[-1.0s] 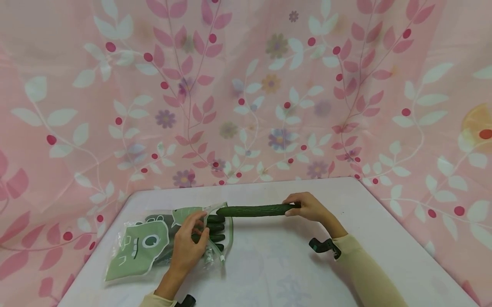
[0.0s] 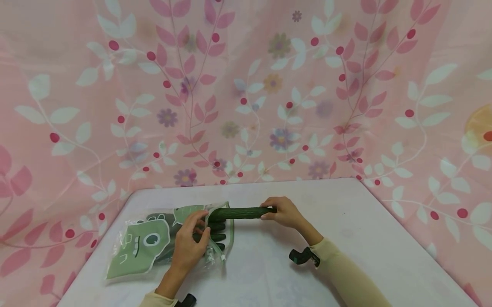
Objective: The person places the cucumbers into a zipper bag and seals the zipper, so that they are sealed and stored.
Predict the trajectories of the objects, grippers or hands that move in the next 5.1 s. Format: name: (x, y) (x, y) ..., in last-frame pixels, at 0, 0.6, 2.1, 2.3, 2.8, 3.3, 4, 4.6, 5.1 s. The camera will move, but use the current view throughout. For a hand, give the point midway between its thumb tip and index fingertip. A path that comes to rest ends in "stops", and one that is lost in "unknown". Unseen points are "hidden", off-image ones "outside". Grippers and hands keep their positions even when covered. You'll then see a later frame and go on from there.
green cucumber: (236, 213) (226, 214) (215, 220) stops
right hand: (258, 215) (244, 216) (222, 220) (227, 218) (234, 217) (235, 218) (236, 219) (235, 218) (232, 217)

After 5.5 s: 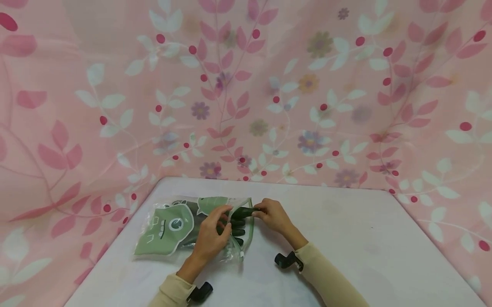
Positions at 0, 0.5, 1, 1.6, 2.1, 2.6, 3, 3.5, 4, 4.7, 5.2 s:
left hand: (229, 217) (230, 217) (230, 217) (230, 217) (229, 218) (230, 217) (230, 217) (230, 217) (231, 217) (239, 229) (243, 239)

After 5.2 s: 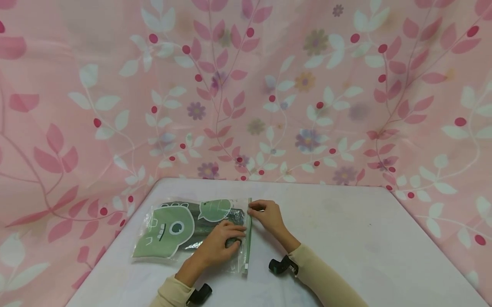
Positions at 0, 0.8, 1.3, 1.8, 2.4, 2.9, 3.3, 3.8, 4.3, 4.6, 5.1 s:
left hand: (241, 239) (240, 242) (240, 242) (239, 250) (236, 271) stops
right hand: (247, 209) (251, 235) (246, 265) (244, 262) (242, 259) (243, 259) (244, 250) (245, 238) (246, 231) (246, 228) (247, 224)

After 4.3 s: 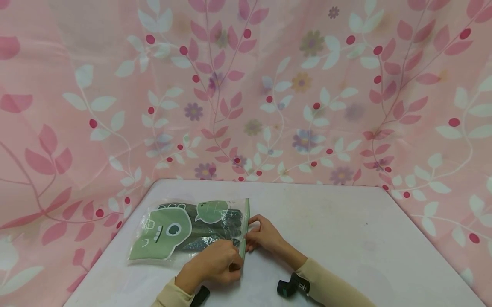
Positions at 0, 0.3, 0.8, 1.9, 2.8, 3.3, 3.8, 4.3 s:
right hand: (243, 232) (244, 229) (244, 225) (246, 217) (246, 212) (246, 210) (248, 206) (248, 203)

